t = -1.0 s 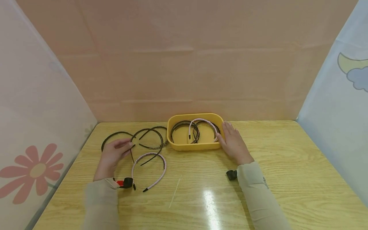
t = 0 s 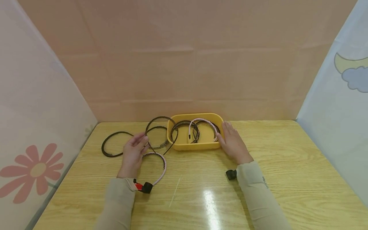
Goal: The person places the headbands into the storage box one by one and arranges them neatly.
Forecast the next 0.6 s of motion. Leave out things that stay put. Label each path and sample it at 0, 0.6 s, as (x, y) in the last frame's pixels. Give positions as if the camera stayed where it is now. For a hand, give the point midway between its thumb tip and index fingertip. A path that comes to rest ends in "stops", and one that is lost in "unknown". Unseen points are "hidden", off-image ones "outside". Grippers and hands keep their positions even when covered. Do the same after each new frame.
black toothed headband: (162, 134) (175, 135)
left hand: (148, 136) (160, 137)

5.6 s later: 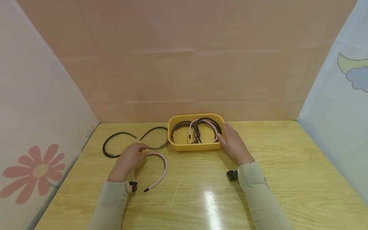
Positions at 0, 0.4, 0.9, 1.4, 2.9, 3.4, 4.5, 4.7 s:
pink toothed headband: (149, 171) (149, 171) (150, 170) (149, 170) (162, 157) (165, 149) (175, 130) (177, 127)

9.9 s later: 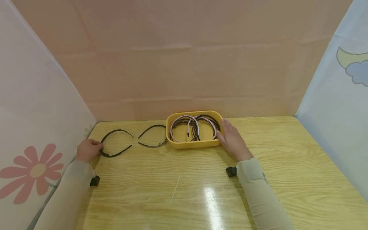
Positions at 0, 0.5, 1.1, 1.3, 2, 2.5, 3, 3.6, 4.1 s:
black toothed headband: (117, 143) (121, 141) (131, 135) (135, 133) (144, 127) (150, 123) (159, 120) (173, 120) (182, 120)
left hand: (100, 147) (104, 142) (115, 134) (119, 131) (127, 126) (134, 120) (144, 116) (160, 115) (170, 113)

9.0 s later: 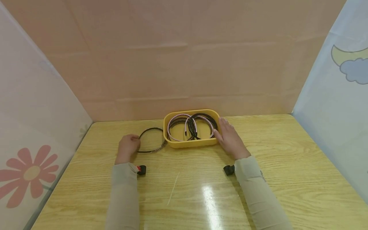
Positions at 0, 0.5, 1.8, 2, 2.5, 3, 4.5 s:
thin dark toothed headband: (152, 140) (152, 142) (145, 122) (148, 119) (155, 116) (167, 115) (181, 124)
left hand: (139, 140) (139, 144) (133, 128) (136, 126) (145, 124) (156, 124) (172, 128)

